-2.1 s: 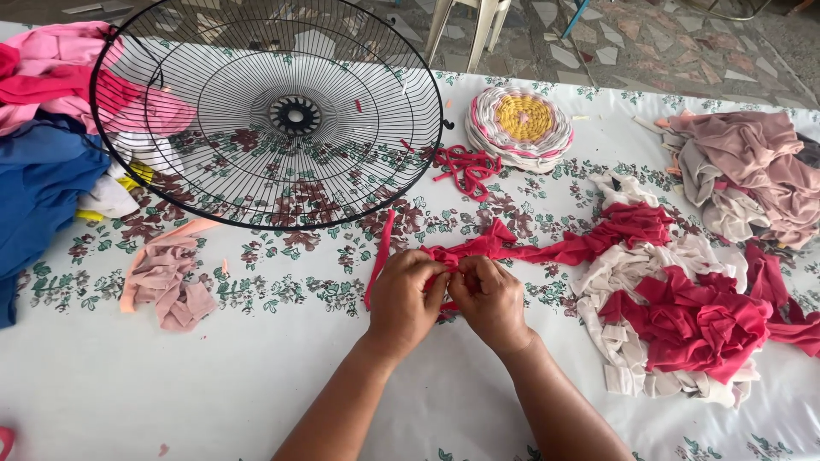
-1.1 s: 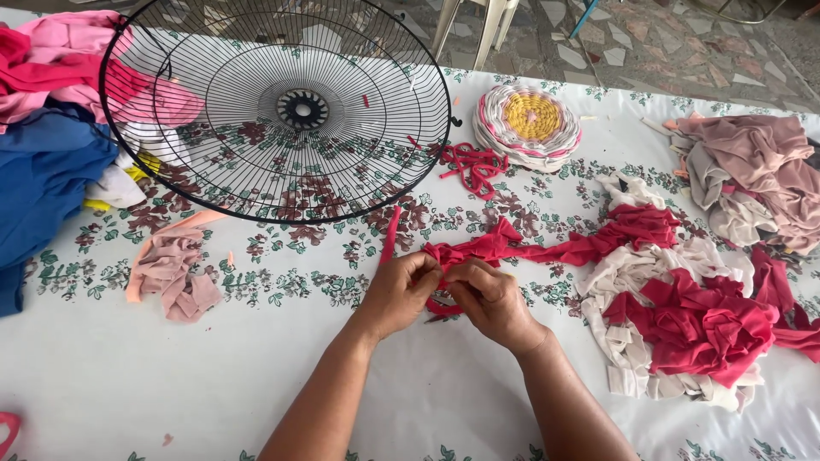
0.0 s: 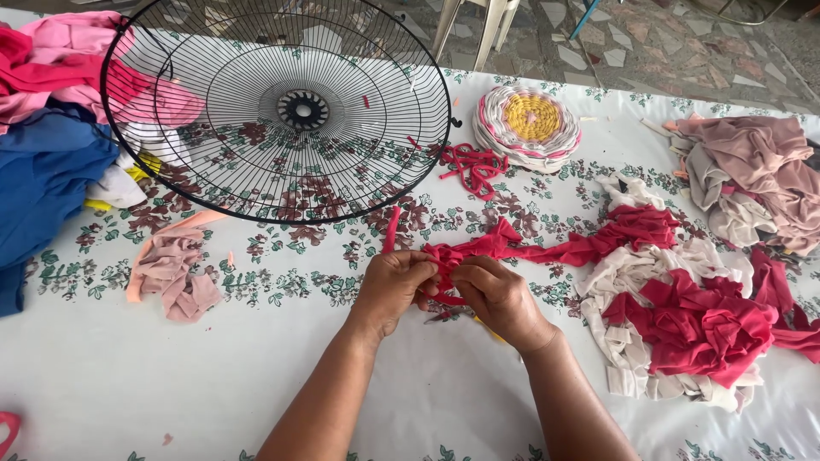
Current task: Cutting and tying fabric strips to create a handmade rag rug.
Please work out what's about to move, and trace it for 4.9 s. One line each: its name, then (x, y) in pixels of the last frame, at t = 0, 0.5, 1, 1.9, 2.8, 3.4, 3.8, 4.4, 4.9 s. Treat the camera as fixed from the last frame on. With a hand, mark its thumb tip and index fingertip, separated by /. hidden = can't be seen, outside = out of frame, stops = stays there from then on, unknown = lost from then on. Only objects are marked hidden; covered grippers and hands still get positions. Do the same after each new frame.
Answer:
red fabric strip: (445, 277) (447, 279) (448, 280) (442, 276) (454, 279) (452, 274) (449, 277) (433, 243) (433, 233)
left hand: (437, 266)/(439, 266) (439, 275)/(443, 273) (447, 268)/(449, 267) (433, 256)/(442, 260) (449, 264)/(454, 271) (445, 264)/(449, 267) (446, 266)/(452, 273) (378, 232)/(379, 232) (341, 228)/(343, 229)
right hand: (460, 283)/(451, 275) (457, 277)/(454, 274) (455, 272)/(453, 274) (466, 273)/(467, 260) (470, 275)/(466, 273) (462, 285)/(461, 259) (451, 296)/(462, 289) (519, 245)/(515, 268) (558, 227)/(557, 251)

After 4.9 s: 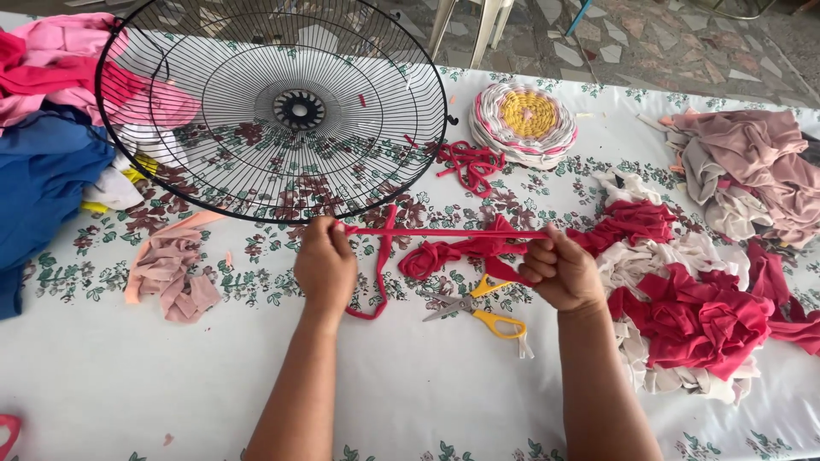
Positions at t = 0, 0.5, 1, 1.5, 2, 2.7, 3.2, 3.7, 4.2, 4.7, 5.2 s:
red fabric strip: (429, 232) (432, 262) (419, 250) (427, 246) (423, 250) (447, 301) (440, 275) (439, 275) (434, 279) (436, 279) (445, 272)
left hand: (336, 228)/(339, 228) (428, 254)/(430, 249) (346, 228)/(343, 226) (346, 243)/(341, 232) (348, 252)/(345, 237) (432, 268)/(437, 268) (428, 264)/(431, 263) (436, 258)/(434, 256) (433, 258)/(436, 258) (443, 267)/(441, 254) (441, 272)/(445, 254)
right hand: (553, 223)/(553, 247) (434, 275)/(436, 300) (522, 232)/(513, 236) (537, 221)/(531, 224) (540, 218)/(531, 223) (486, 244)/(486, 228) (456, 264)/(449, 256) (452, 269)/(453, 263) (444, 274)/(446, 271) (447, 272)/(448, 266) (450, 276)/(447, 259)

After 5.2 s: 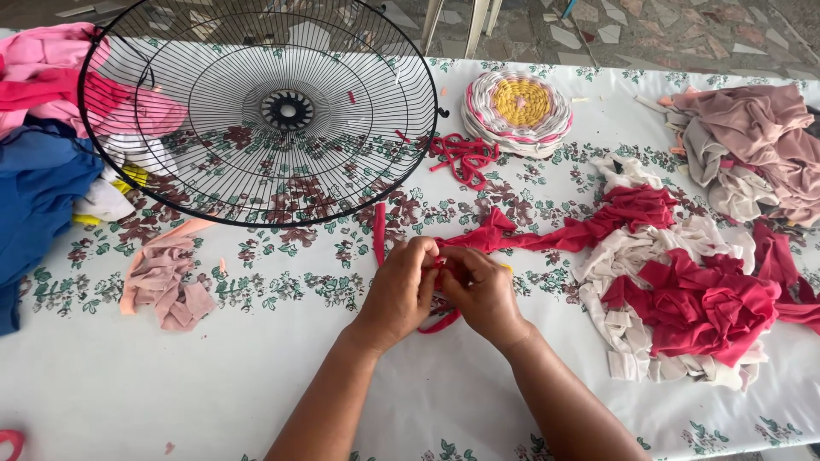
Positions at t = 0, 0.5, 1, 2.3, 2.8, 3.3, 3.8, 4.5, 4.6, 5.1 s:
left hand: (435, 271)/(437, 253) (441, 270)/(442, 243) (434, 261)/(437, 261) (439, 264)/(440, 264) (433, 270)/(438, 261) (440, 269)/(441, 268) (434, 258)/(436, 260) (434, 261)/(439, 260) (435, 261)/(438, 260) (423, 259)/(431, 262)
right hand: (445, 275)/(441, 258) (451, 273)/(442, 263) (444, 271)/(449, 264) (445, 271)/(445, 264) (449, 272)/(446, 267) (453, 278)/(449, 272) (455, 281)/(452, 270) (448, 275)/(447, 248) (451, 271)/(447, 252) (442, 275)/(439, 271)

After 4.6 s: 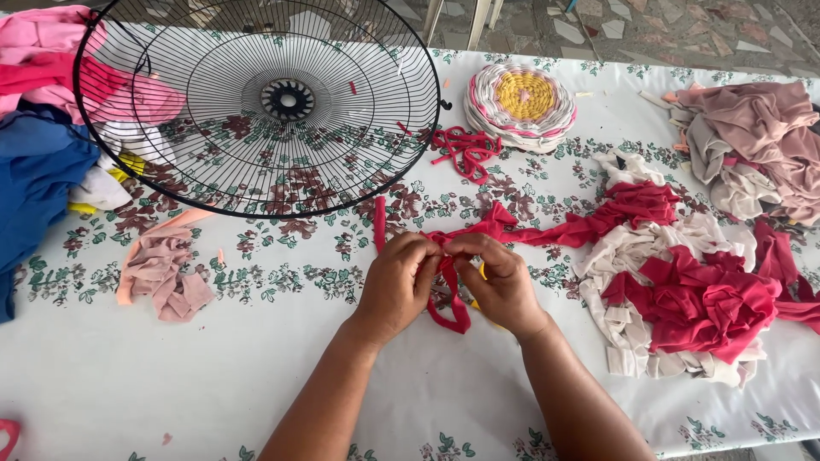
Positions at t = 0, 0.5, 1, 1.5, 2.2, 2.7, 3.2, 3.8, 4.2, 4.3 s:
red fabric strip: (447, 274) (437, 274) (451, 278) (444, 278) (449, 273) (445, 261) (436, 254) (435, 249) (433, 257) (433, 257)
left hand: (437, 256)/(440, 255) (424, 253)/(433, 256) (434, 248)/(443, 253) (423, 241)/(433, 244) (401, 241)/(394, 220) (407, 242)/(412, 247) (414, 247)/(417, 248) (406, 236)/(413, 241) (409, 251)/(409, 244) (432, 261)/(428, 234)
right hand: (453, 266)/(449, 246) (444, 270)/(441, 266) (460, 284)/(447, 260) (447, 280)/(446, 264) (469, 273)/(455, 264) (467, 265)/(458, 260) (468, 244)/(463, 227) (458, 248)/(456, 251) (456, 260)/(455, 265) (451, 261)/(450, 266)

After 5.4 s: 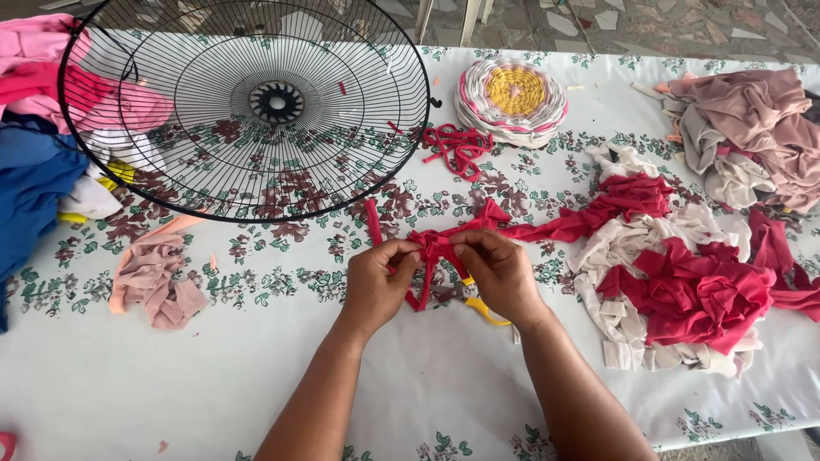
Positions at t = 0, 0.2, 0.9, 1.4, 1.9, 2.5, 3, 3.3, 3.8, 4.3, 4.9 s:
red fabric strip: (436, 251) (434, 257) (433, 240) (434, 233) (436, 263) (437, 240) (429, 268) (427, 278) (436, 237) (435, 277) (431, 246)
left hand: (415, 257)/(423, 255) (409, 255)/(419, 253) (407, 250)/(413, 251) (408, 253)/(409, 250) (420, 265)/(438, 259) (350, 248)/(352, 246) (411, 276)/(420, 272) (414, 278)/(422, 278) (312, 218)/(322, 215) (436, 278)/(443, 256) (390, 256)/(390, 254)
right hand: (459, 254)/(454, 246) (460, 261)/(450, 257) (494, 225)/(484, 238) (482, 239)/(482, 206) (443, 287)/(422, 238) (516, 216)/(524, 219) (435, 273)/(417, 255) (434, 274)/(423, 266) (483, 238)/(472, 233) (445, 268)/(437, 264) (479, 255)/(480, 246)

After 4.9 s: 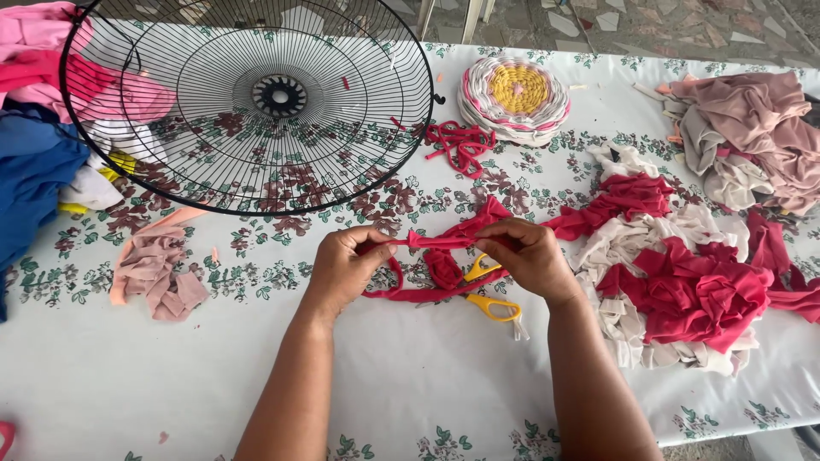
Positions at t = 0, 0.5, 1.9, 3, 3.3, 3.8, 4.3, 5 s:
red fabric strip: (433, 242) (430, 257) (420, 250) (438, 262) stops
left hand: (392, 252)/(392, 249) (412, 257)/(421, 259) (392, 240)/(389, 243) (424, 262)/(423, 258) (428, 263)/(424, 251) (429, 268)/(428, 244) (427, 256)/(420, 238) (425, 255)/(423, 242)
right hand: (481, 251)/(481, 242) (460, 270)/(459, 262) (454, 245)/(451, 250) (466, 260)/(458, 253) (452, 266)/(442, 261) (458, 256)/(456, 245) (451, 250)/(451, 255) (454, 252)/(444, 246)

